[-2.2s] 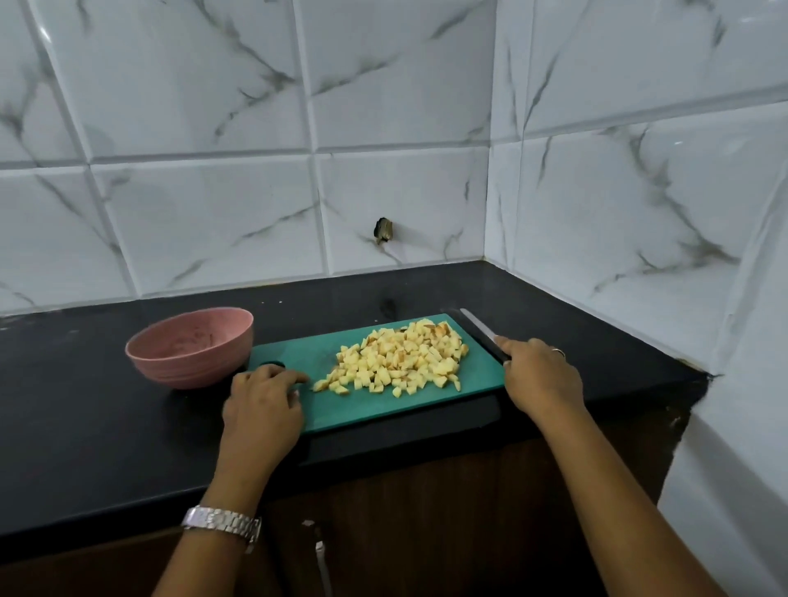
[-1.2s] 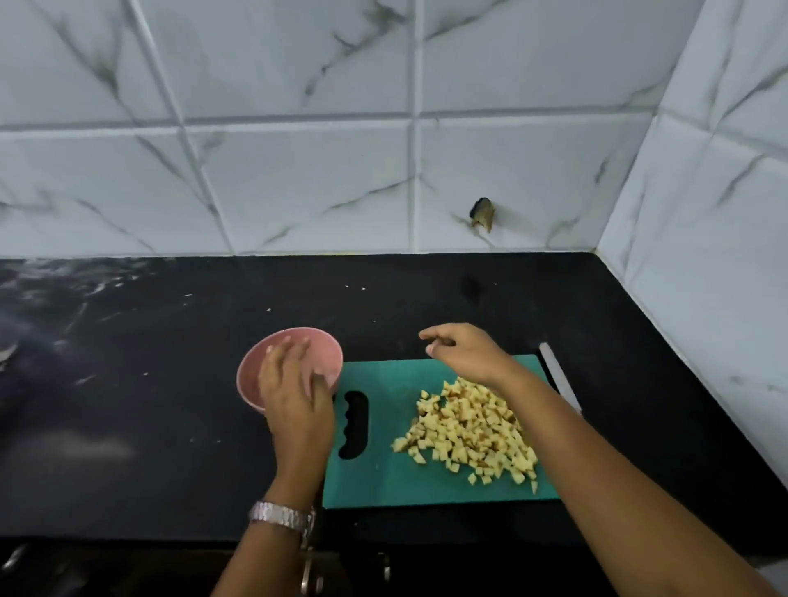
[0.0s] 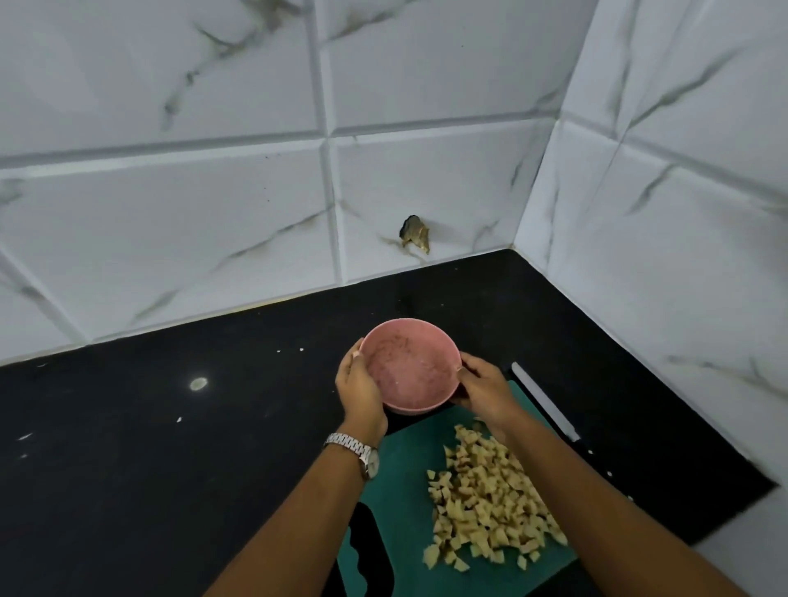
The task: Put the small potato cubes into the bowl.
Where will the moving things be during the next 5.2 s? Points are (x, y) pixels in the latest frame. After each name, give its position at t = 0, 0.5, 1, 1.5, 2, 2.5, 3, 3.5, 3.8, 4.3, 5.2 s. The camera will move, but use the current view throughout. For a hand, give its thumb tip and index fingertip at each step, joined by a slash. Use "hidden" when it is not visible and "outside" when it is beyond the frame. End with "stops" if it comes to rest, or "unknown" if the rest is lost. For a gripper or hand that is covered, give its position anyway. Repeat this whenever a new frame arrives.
pink bowl: (410, 366) (428, 367) stops
small potato cubes: (489, 496) (489, 496) (489, 496) (491, 477) (495, 476) (500, 458) (504, 433) (491, 379) (440, 344) (429, 375) (426, 377)
left hand: (359, 355)/(366, 340) (379, 416)/(373, 396) (457, 434)/(451, 415) (505, 514)/(454, 447) (489, 443)/(469, 411) (489, 410)/(500, 406) (483, 395)/(504, 394) (466, 345)/(490, 338) (417, 311)/(440, 309) (395, 313)/(427, 322) (410, 354)/(414, 357)
right hand: (456, 366)/(443, 352) (516, 380)/(503, 370) (471, 427)/(457, 419) (522, 463)/(523, 425) (523, 432)/(511, 413) (505, 420)/(493, 414) (514, 406)/(495, 403) (499, 353)/(479, 350) (447, 317)/(428, 319) (438, 305)/(422, 321) (459, 413)/(455, 411)

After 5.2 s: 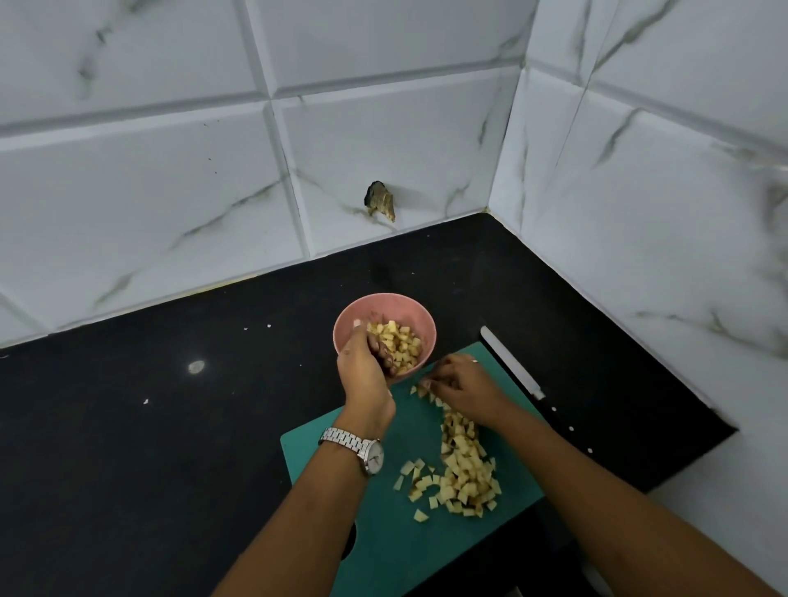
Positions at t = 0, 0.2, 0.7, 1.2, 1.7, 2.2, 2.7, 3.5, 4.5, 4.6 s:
left hand: (366, 324)/(374, 328) (362, 341)/(377, 363) (390, 403)/(405, 408) (411, 419)/(406, 398) (448, 404)/(416, 373) (425, 382)/(446, 369) (417, 340)/(447, 324) (330, 294)/(369, 293) (371, 395)/(394, 415) (371, 397)/(392, 414)
right hand: (424, 380)/(422, 378) (427, 394)/(423, 390) (398, 539)/(407, 448) (449, 418)/(463, 382) (459, 387)/(457, 371) (459, 382)/(444, 377) (473, 336)/(446, 334) (398, 278)/(390, 297) (414, 436)/(425, 381) (414, 412)/(432, 364)

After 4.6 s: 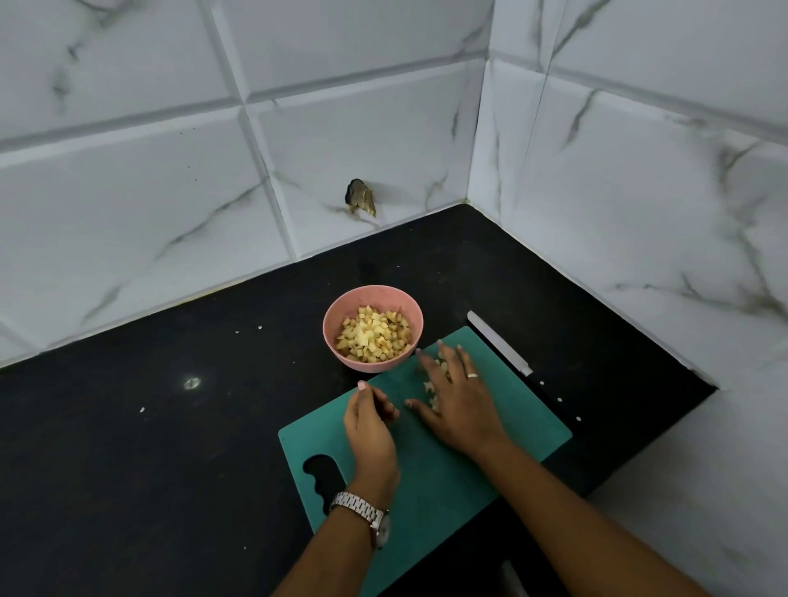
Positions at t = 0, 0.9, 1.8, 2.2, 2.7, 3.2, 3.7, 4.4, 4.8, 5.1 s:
left hand: (363, 383)/(385, 398) (421, 393)/(410, 369) (367, 381)/(396, 363) (317, 300)/(354, 280) (306, 282)/(348, 294) (287, 307)/(330, 329) (307, 370)/(340, 391) (332, 390)/(350, 410) (348, 391)/(363, 410) (348, 384)/(364, 401)
right hand: (407, 396)/(422, 349) (414, 395)/(402, 396) (412, 381)/(398, 382) (373, 295)/(358, 294) (383, 261)/(375, 288) (434, 304)/(425, 323) (378, 457)/(377, 419) (415, 402)/(433, 416) (416, 406)/(438, 420) (417, 312)/(429, 340)

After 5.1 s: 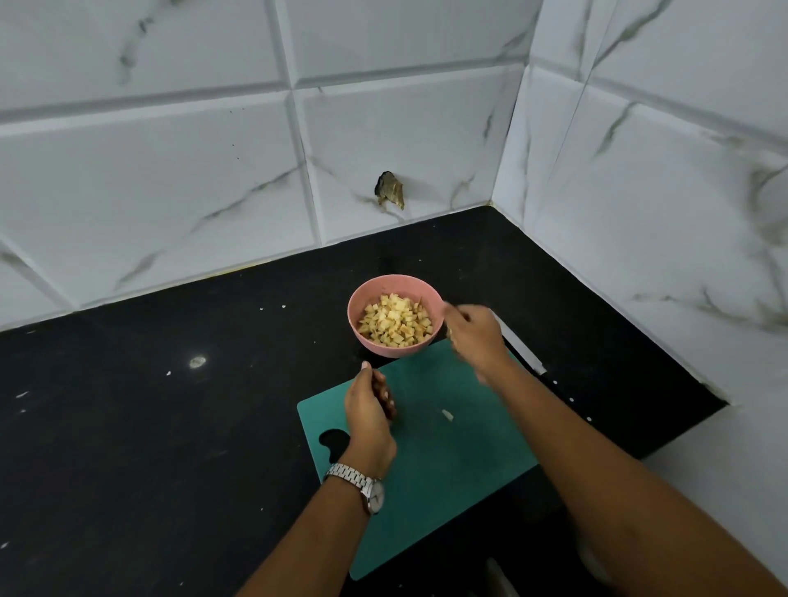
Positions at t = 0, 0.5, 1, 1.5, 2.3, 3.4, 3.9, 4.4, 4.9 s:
pink bowl: (395, 315) (395, 315) (395, 315) (395, 315) (395, 315) (394, 316) (376, 327) (387, 334) (395, 334)
black-handled knife: (537, 366) (537, 366) (537, 366) (537, 366) (537, 366) (537, 366) (537, 366) (537, 366) (523, 343)
green cutting board: (430, 436) (430, 436) (430, 436) (430, 436) (430, 436) (444, 423) (418, 389) (411, 372) (415, 376)
small potato cubes: (394, 320) (394, 320) (394, 320) (394, 320) (394, 320) (397, 321) (384, 329) (393, 337) (404, 338)
left hand: (370, 365)/(385, 382) (367, 354)/(371, 356) (377, 349)/(373, 353) (376, 348)/(373, 350) (372, 355)/(370, 356) (396, 352)/(401, 346) (379, 361)/(386, 351) (390, 367)/(397, 358) (394, 353)/(371, 351)
right hand: (441, 302)/(452, 330) (397, 260)/(403, 283) (403, 292)/(403, 296) (447, 408)/(438, 399) (446, 399)/(434, 391) (462, 450)/(438, 407) (444, 446)/(411, 381) (432, 404)/(416, 360) (519, 361)/(520, 339)

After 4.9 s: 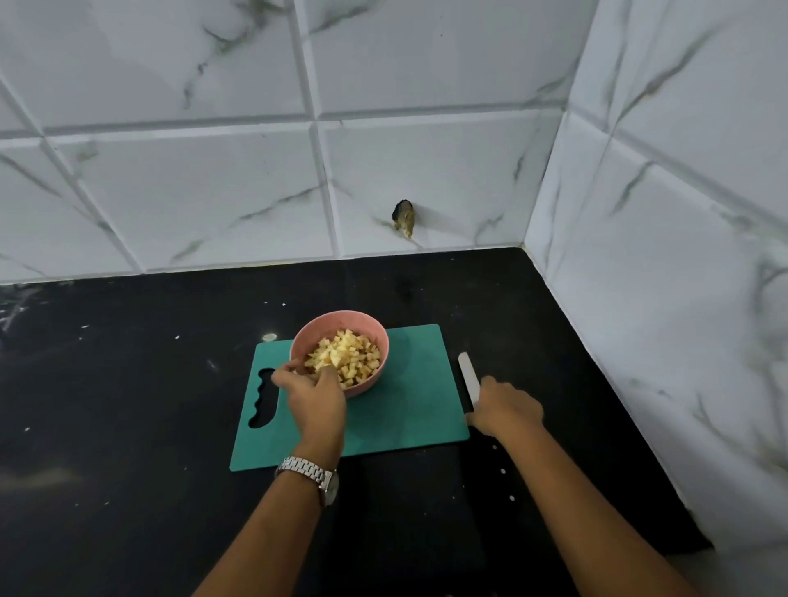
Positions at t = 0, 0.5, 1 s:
black-handled knife: (477, 396) (446, 382) (414, 380)
left hand: (324, 369)/(303, 361) (322, 384)/(295, 372) (304, 366)/(270, 361)
right hand: (471, 414)/(484, 393) (442, 387)/(441, 363) (402, 379)/(411, 361)

